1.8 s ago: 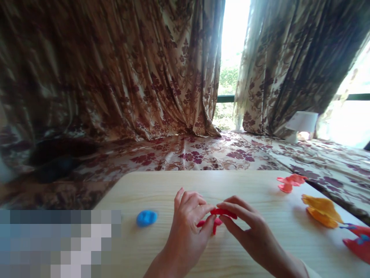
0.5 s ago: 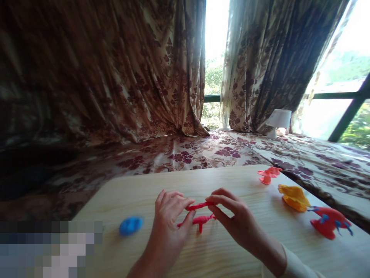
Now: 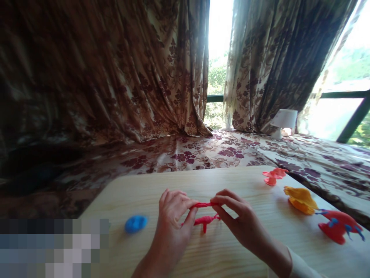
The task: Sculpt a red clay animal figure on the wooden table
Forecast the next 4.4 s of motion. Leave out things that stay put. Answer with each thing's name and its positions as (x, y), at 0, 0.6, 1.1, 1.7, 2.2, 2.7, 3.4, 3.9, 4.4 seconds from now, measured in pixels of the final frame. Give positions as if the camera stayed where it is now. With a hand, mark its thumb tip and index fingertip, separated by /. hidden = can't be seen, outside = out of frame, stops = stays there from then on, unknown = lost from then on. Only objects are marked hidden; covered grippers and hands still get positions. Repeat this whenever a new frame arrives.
red clay strip: (202, 205) (203, 208) (203, 207) (205, 209) (204, 208) (204, 210) (203, 208) (208, 209) (209, 212)
left hand: (195, 208)/(201, 206) (199, 210)/(204, 207) (197, 210)/(202, 206) (203, 214)/(206, 206) (201, 213)/(206, 210) (200, 212)/(205, 207) (199, 211)/(202, 209) (200, 212)/(205, 209) (205, 217)/(207, 214)
right hand: (215, 206)/(210, 205) (212, 211)/(208, 211) (212, 211)/(207, 212) (213, 209)/(207, 209) (213, 211)/(207, 209) (213, 211)/(207, 210) (211, 214)/(205, 208) (211, 212)/(204, 206) (212, 213)/(208, 219)

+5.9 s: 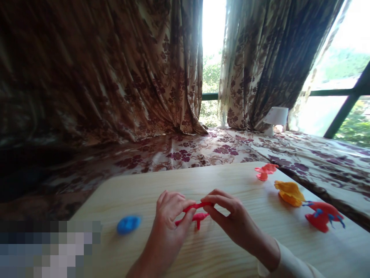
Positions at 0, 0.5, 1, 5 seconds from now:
red clay strip: (198, 205) (197, 206) (194, 207) outside
right hand: (205, 207)/(199, 205) (204, 207)/(199, 206) (205, 205)/(200, 206) outside

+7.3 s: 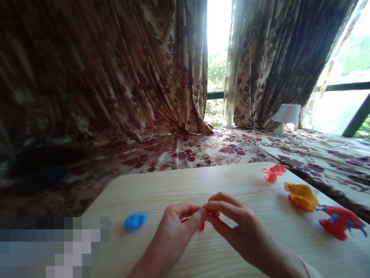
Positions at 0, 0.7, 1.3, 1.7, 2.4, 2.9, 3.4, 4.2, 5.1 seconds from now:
red clay strip: (206, 212) (198, 206) (201, 220) (202, 215) (206, 218) (204, 216) (207, 215) (208, 220) (209, 217)
small red clay bit: hidden (223, 215) (213, 222) stops
rounded red clay bit: hidden hidden hidden (220, 207) (228, 220) (236, 233) stops
tapered red clay bit: hidden hidden hidden hidden hidden (220, 212) (221, 216) (223, 224) (223, 224)
left hand: (208, 210)/(210, 220) (197, 205)/(199, 211) (208, 215)/(213, 225) (203, 212)/(206, 225) (209, 216)/(216, 221) (206, 214)/(212, 221) (207, 215)/(211, 216) (210, 217)/(209, 231) (209, 216)/(212, 224)
right hand: (209, 214)/(201, 216) (231, 211)/(222, 214) (212, 220)/(201, 218) (224, 212)/(222, 217) (213, 219)/(202, 218) (224, 212)/(222, 221) (216, 220)/(208, 217) (220, 211)/(219, 218) (213, 219)/(202, 218)

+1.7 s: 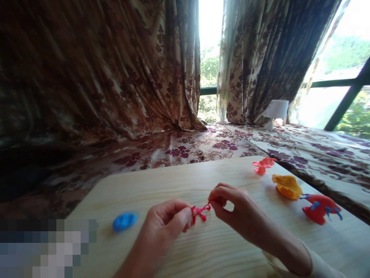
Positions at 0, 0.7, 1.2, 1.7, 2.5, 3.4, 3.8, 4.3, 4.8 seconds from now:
red clay strip: (191, 211) (195, 214) (194, 212) (197, 211) (197, 215) (198, 212) (197, 213) (194, 212) (197, 214)
rounded red clay bit: (210, 202) (218, 215) (225, 228) stops
tapered red clay bit: hidden hidden (211, 207) (211, 211) (212, 219) stops
left hand: (193, 208)/(195, 220) (198, 212)/(206, 216) (196, 210)/(202, 216) (197, 211)/(201, 212) (199, 213)/(199, 226) (198, 212)/(202, 219) (198, 214)/(198, 228) (195, 214)/(200, 210) (198, 214)/(200, 223)
right hand: (215, 206)/(212, 212) (203, 215)/(192, 215) (214, 207)/(212, 215) (205, 215)/(197, 212) (210, 206)/(208, 213) (202, 215)/(191, 215) (204, 206)/(203, 215) (221, 193)/(210, 184) (203, 217)/(195, 220)

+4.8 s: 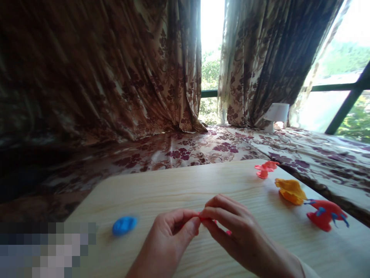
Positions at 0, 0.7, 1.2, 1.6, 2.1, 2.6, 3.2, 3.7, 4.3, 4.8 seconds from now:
left hand: (202, 219)/(203, 229) (199, 216)/(205, 215) (200, 216)/(203, 215) (200, 215)/(206, 214) (201, 218)/(205, 229) (196, 215)/(202, 212) (201, 216)/(205, 227) (198, 215)/(205, 214) (201, 215)/(207, 224) (202, 218)/(202, 236)
right hand: (206, 222)/(199, 226) (217, 195)/(212, 202) (218, 199)/(211, 200) (210, 212)/(198, 203) (207, 212)/(203, 219) (217, 198)/(206, 190) (203, 221)/(195, 221) (221, 195)/(213, 192) (205, 219)/(196, 220) (205, 223)/(203, 232)

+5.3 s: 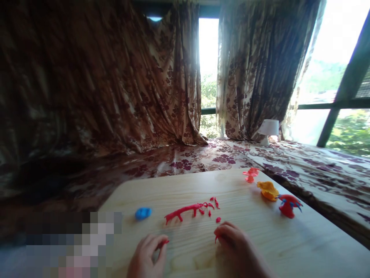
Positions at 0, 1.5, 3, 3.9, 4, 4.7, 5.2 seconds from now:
left hand: (165, 245)/(169, 242) (159, 246)/(164, 240) (159, 246)/(165, 243) (182, 260)/(183, 249) (182, 260)/(183, 249) stops
right hand: (220, 236)/(215, 241) (223, 256)/(215, 263) outside/(222, 263) outside/(215, 267) outside/(215, 258) outside/(214, 266) outside/(218, 261)

